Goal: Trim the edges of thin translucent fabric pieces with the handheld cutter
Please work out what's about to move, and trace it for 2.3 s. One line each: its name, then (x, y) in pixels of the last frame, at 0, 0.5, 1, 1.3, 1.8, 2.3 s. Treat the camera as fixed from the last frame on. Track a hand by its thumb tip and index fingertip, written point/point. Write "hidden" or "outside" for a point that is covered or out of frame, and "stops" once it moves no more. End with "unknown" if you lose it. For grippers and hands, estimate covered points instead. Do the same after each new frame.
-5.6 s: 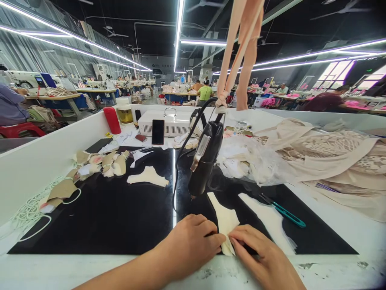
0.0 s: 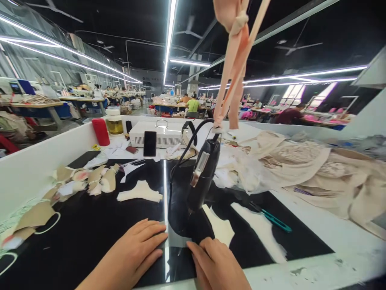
translucent fabric piece: hidden (248, 218) (249, 218) (250, 218) (260, 220) (278, 217)
right hand: (202, 250)/(192, 243) (246, 218)/(245, 216) (249, 215)/(249, 224) (253, 213)/(249, 222) (259, 214)/(256, 217) (277, 211)/(281, 213)

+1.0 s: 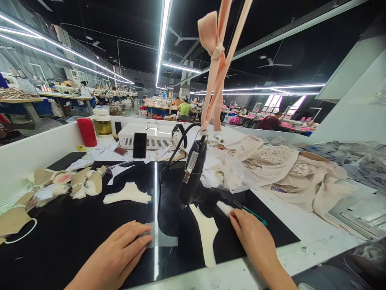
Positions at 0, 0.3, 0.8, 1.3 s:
translucent fabric piece: (232, 215) (233, 215) (242, 216) (257, 213)
right hand: (232, 212)/(233, 221) (236, 210)/(232, 219) (241, 211)/(239, 214) (255, 207)/(260, 209)

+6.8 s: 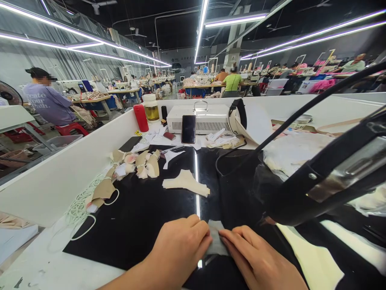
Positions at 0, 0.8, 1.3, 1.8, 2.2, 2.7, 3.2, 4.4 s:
black handheld cutter: (332, 176) (332, 176) (332, 176) (301, 173) (280, 171) (284, 172) (276, 172) (289, 162)
translucent fabric piece: (216, 239) (217, 232) (218, 232) (230, 245) stops
left hand: (205, 235)/(203, 241) (223, 246)/(222, 242) (230, 257)/(226, 241) (235, 267)/(224, 247) (238, 266)/(221, 244) (236, 264)/(220, 241) (234, 263)/(220, 242) (233, 264)/(223, 244)

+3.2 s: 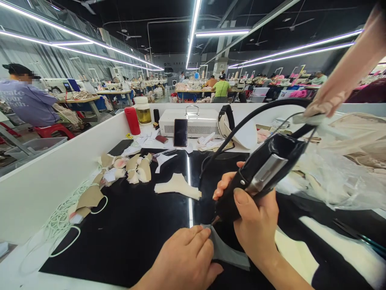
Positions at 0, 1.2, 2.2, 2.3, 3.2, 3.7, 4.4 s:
black handheld cutter: (261, 175) (272, 166) (333, 205) (326, 207) (312, 203) (322, 205) (323, 211)
left hand: (225, 265)/(211, 246) (224, 267)/(214, 247) (222, 268)/(219, 245) (222, 269)/(219, 246) (254, 287)/(243, 254) (251, 288)/(243, 259) (247, 285)/(243, 258)
right hand: (231, 185)/(239, 176) (232, 187)/(243, 175) (283, 216)/(297, 203) (281, 216)/(297, 208) (272, 215)/(300, 196) (281, 213)/(302, 202) (283, 218)/(296, 208)

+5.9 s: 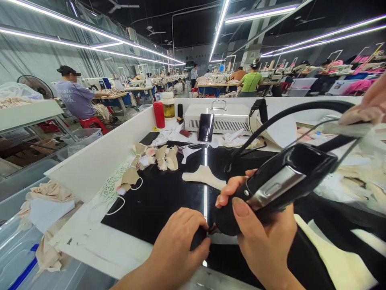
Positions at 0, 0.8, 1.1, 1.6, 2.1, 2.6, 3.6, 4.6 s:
black handheld cutter: (274, 187) (287, 196) (278, 194) (345, 181) (331, 178) (309, 183) (303, 197) (353, 191)
translucent fabric piece: (222, 238) (216, 237) (216, 237) (234, 233) (235, 232) (235, 232) (235, 232) (226, 232)
left hand: (203, 239)/(208, 235) (196, 231)/(206, 234) (197, 231)/(208, 234) (204, 229)/(219, 236) (231, 252)/(240, 224) (226, 266)/(240, 223) (223, 268)/(244, 220) (206, 209)/(208, 214)
right hand: (230, 195)/(248, 185) (237, 203)/(252, 190) (233, 201)/(248, 190) (268, 195)/(294, 174) (266, 183)/(292, 171) (258, 183)/(281, 172) (256, 200)/(271, 182) (292, 189)/(319, 176)

